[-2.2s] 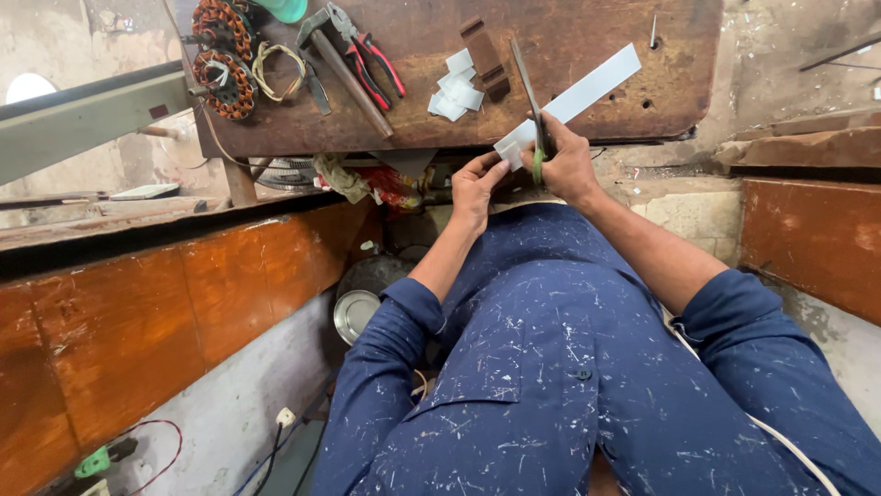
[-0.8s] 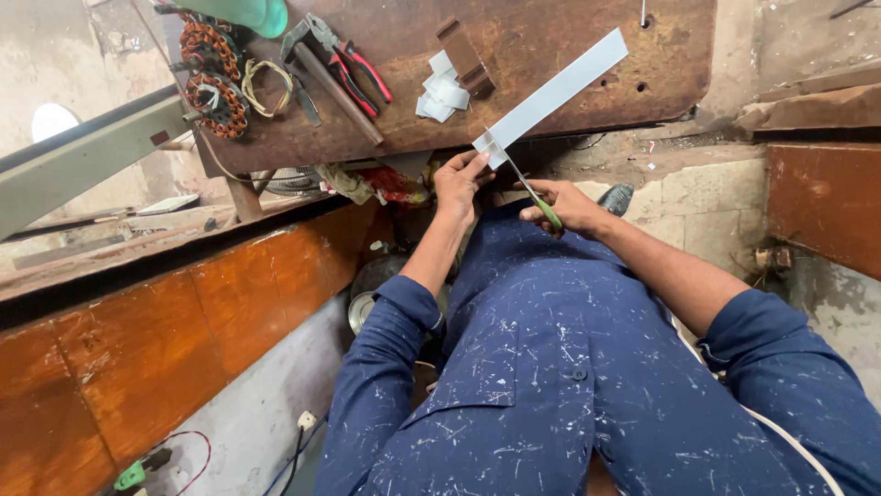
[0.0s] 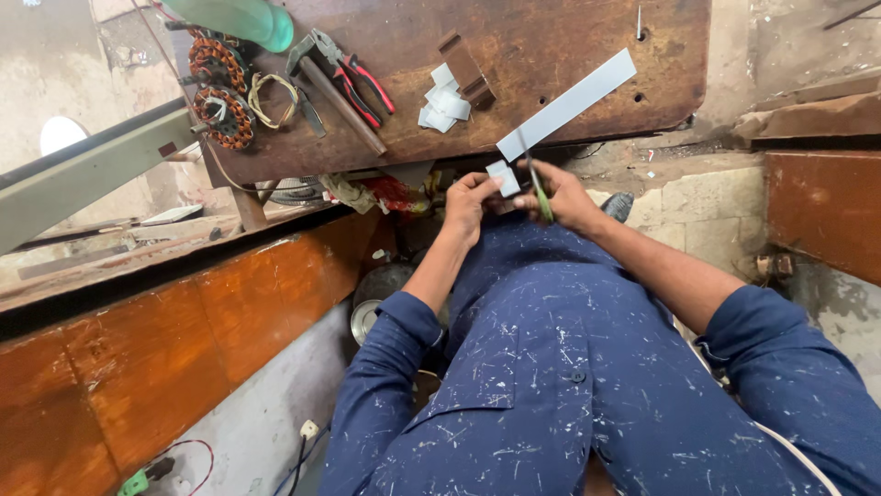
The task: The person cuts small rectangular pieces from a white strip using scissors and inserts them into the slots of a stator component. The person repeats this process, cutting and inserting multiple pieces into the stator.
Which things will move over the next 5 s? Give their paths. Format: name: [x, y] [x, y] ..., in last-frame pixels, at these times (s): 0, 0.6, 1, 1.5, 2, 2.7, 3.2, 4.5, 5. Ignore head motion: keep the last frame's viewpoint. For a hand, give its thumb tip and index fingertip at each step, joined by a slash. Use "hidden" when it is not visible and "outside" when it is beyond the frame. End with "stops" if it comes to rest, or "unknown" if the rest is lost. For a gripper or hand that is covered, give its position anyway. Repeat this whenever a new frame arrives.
green-handled scissors: [533, 176] [569, 128] [533, 124] [563, 182] [535, 191] [531, 194] [528, 181] [549, 128] [571, 203]
long white strip: [567, 105] [561, 105] [569, 118] [562, 117] [565, 118] [563, 117] [567, 118] [583, 119] [576, 90]
small white rectangular piece: [508, 183] [537, 159] [517, 160] [507, 158] [504, 159] [502, 161] [506, 165] [530, 153] [516, 132]
left hand: [498, 180]/[496, 181] [509, 155]/[509, 160] [502, 165]/[505, 158] [498, 159]/[500, 155] [496, 160]/[497, 157] [493, 161]/[494, 159] [496, 165]/[497, 162] [516, 162]/[517, 155] [508, 135]/[510, 127]
right hand: [518, 207]/[517, 169] [546, 167]/[557, 129] [524, 163]/[529, 125] [552, 223]/[555, 181] [531, 224]/[526, 198] [527, 228]/[521, 198] [524, 212]/[515, 181] [535, 164]/[546, 120] [563, 243]/[560, 201]

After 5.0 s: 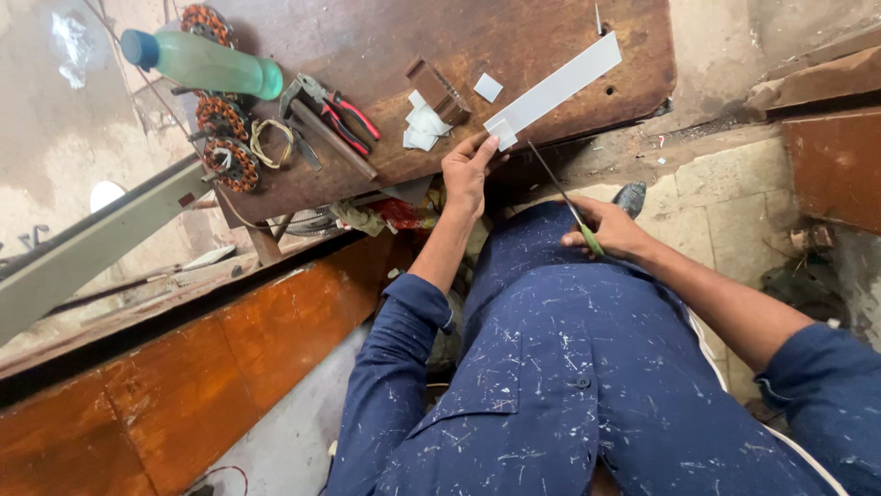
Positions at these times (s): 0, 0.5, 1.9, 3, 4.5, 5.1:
green-handled scissors: [566, 200] [537, 175] [601, 117] [599, 112] [558, 167] [552, 172]
long white strip: [553, 88] [560, 94] [571, 107] [570, 103] [580, 84] [582, 92]
small white rectangular piece: [502, 135] [505, 141] [562, 142] [564, 145] [520, 126] [519, 131]
left hand: [494, 139]/[497, 131] [496, 143]/[497, 137] [520, 139]/[492, 120] [523, 140]/[527, 162] [507, 126]/[505, 118] [508, 130]/[506, 124]
right hand: [561, 242]/[556, 198] [533, 216]/[525, 174] [572, 147]/[586, 112] [572, 154]/[588, 115] [553, 214]/[546, 170] [546, 215]/[538, 169]

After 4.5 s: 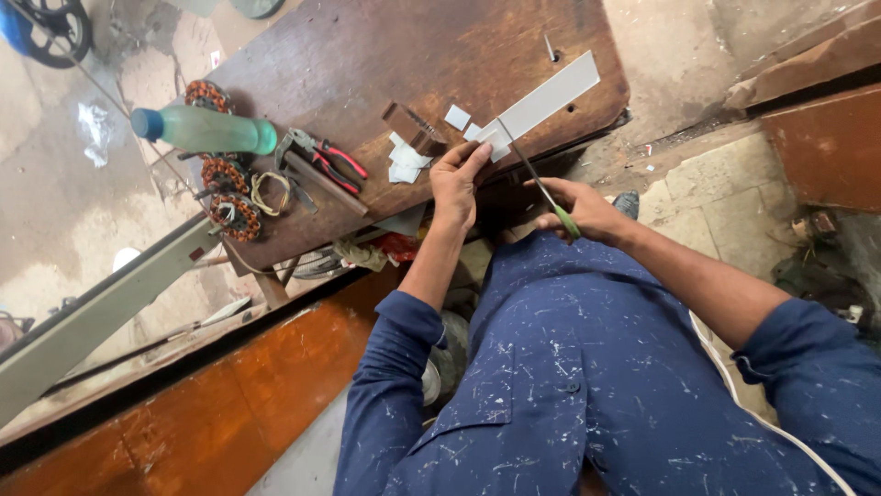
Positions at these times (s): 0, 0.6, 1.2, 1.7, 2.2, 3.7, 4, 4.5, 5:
green-handled scissors: [537, 180] [533, 184] [540, 177] [569, 134] [575, 124] [591, 41] stops
long white strip: [538, 103] [539, 110] [558, 119] [555, 93] stops
brown slotted stator core: [414, 130] [414, 130] [414, 130] [414, 130] [414, 130] [341, 198] [383, 173] [464, 151] [436, 157]
small white rectangular piece: [497, 147] [496, 152] [510, 167] [530, 163] [542, 162] [577, 101] stops
small white rectangular piece: hidden hidden hidden [513, 152] [482, 106] stops
small white rectangular piece: hidden hidden hidden hidden hidden hidden hidden [466, 72] [428, 13]
pile of small white pieces: [406, 160] [406, 160] [406, 160] [406, 160] [406, 160] [438, 114] [488, 91] [537, 77] hidden
left hand: [484, 149]/[482, 142] [485, 152]/[484, 147] [499, 164]/[499, 161] [501, 161]/[498, 159] [525, 140]/[519, 134] [288, 217]/[341, 219] [329, 181]/[369, 171] [456, 135]/[463, 130] [417, 145]/[435, 143]
right hand: [537, 226]/[528, 185] [530, 227]/[520, 185] [532, 216]/[521, 181] [542, 170]/[548, 131] [549, 168]/[559, 127] [458, 155]/[438, 142] [499, 110]/[489, 90] [471, 87]/[479, 69] [474, 93]/[465, 87]

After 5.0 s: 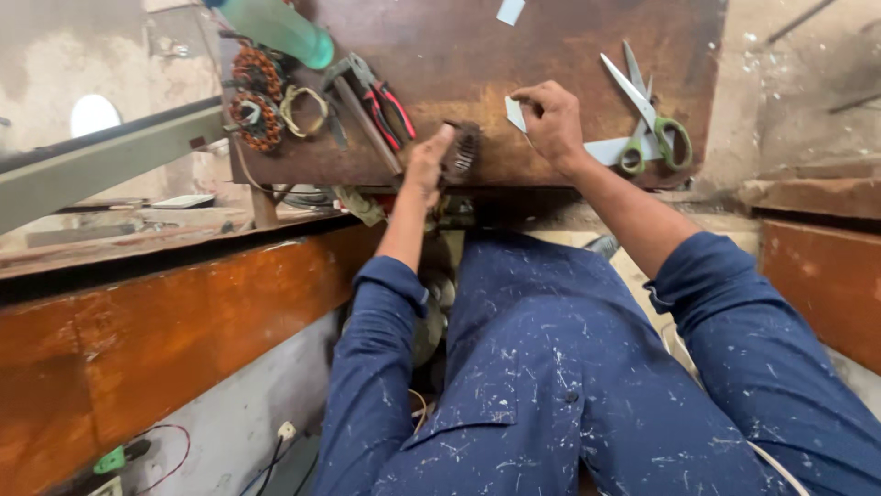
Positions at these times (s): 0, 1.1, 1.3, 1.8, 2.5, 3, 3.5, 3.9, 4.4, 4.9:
brown slotted stator core: [458, 152] [487, 145] [486, 150] [489, 149] [488, 148] [482, 148] stops
small white rectangular piece: [606, 153] [606, 153] [606, 153] [606, 153] [594, 132] [620, 99] [527, 150] [502, 167] [515, 156] hidden
left hand: [445, 133]/[460, 137] [475, 119]/[493, 137] [474, 120]/[491, 138] [475, 125]/[491, 140] [485, 128]/[496, 135] [465, 120]/[484, 135] [462, 120]/[482, 134] [466, 119]/[485, 137] stops
right hand: [522, 107]/[516, 97] [498, 174]/[505, 166] [509, 179]/[514, 158] [514, 164]/[522, 152] [585, 138]/[596, 117] [614, 115]/[617, 96] [524, 158]/[532, 151] [508, 175]/[509, 173] [517, 163]/[519, 161] [506, 165]/[506, 153]

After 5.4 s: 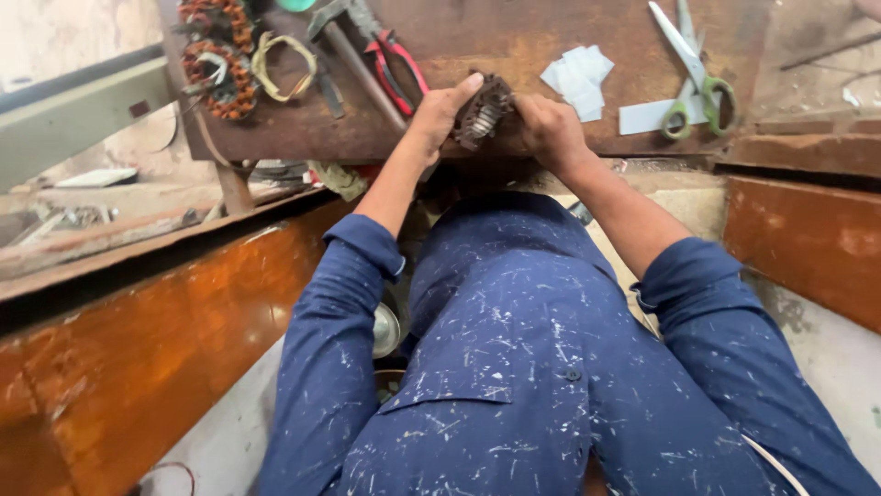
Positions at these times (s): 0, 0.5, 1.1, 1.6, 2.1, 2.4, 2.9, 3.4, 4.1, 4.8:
brown slotted stator core: [483, 112] [487, 109] [457, 123] [446, 127] [453, 129] [454, 128] [471, 123] [477, 116] [462, 115] [456, 117]
small white rectangular piece: [591, 113] [591, 113] [591, 113] [591, 113] [591, 113] [591, 113] [591, 113] [585, 92] [515, 124] [476, 133]
small white rectangular piece: [588, 101] [578, 88] [527, 129] [472, 145] [474, 149] hidden hidden hidden hidden hidden
left hand: [474, 77]/[485, 101] [495, 90]/[497, 100] [440, 90]/[467, 89] [419, 101]/[447, 89] [432, 112]/[456, 104] [437, 115]/[457, 113] [462, 126]/[477, 117] [468, 131]/[480, 122] [443, 74]/[464, 94] [436, 79]/[456, 90]
right hand: [520, 112]/[513, 102] [572, 101]/[588, 77] [528, 142]/[540, 129] [478, 156]/[483, 151] [481, 155]/[481, 140] [477, 154]/[479, 142] [529, 120]/[541, 108] [574, 107]/[593, 92] [520, 133]/[522, 114] [482, 140]/[489, 138]

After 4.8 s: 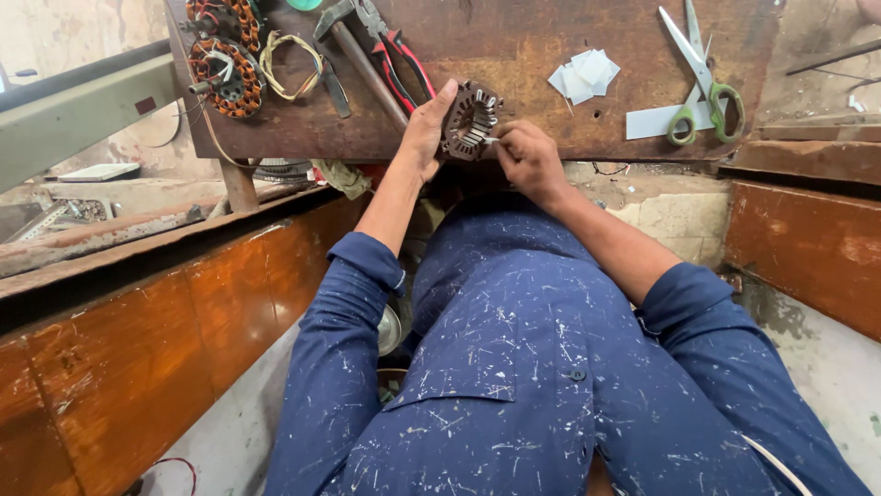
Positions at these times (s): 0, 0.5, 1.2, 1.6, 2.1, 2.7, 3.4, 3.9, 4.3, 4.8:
brown slotted stator core: [469, 123] [473, 123] [481, 106] [476, 125] [488, 125] [491, 124] [495, 127] [504, 113] [507, 114] [494, 112]
small white rectangular piece: hidden hidden outside outside [525, 159] [511, 145] hidden hidden hidden hidden
left hand: [450, 85]/[470, 96] [461, 89]/[475, 110] [484, 102]/[477, 116] [488, 97]/[489, 116] [465, 93]/[483, 104] [467, 95]/[489, 106] [476, 105]/[494, 120] [494, 119]/[502, 128] [497, 107]/[497, 126] [487, 102]/[492, 119]
right hand: [494, 146]/[501, 144] [497, 151]/[496, 140] outside outside [524, 171]/[535, 165] [507, 152]/[517, 151] [508, 146]/[530, 129] [582, 74]/[593, 44] [598, 77]/[599, 64] [574, 82]/[597, 61]

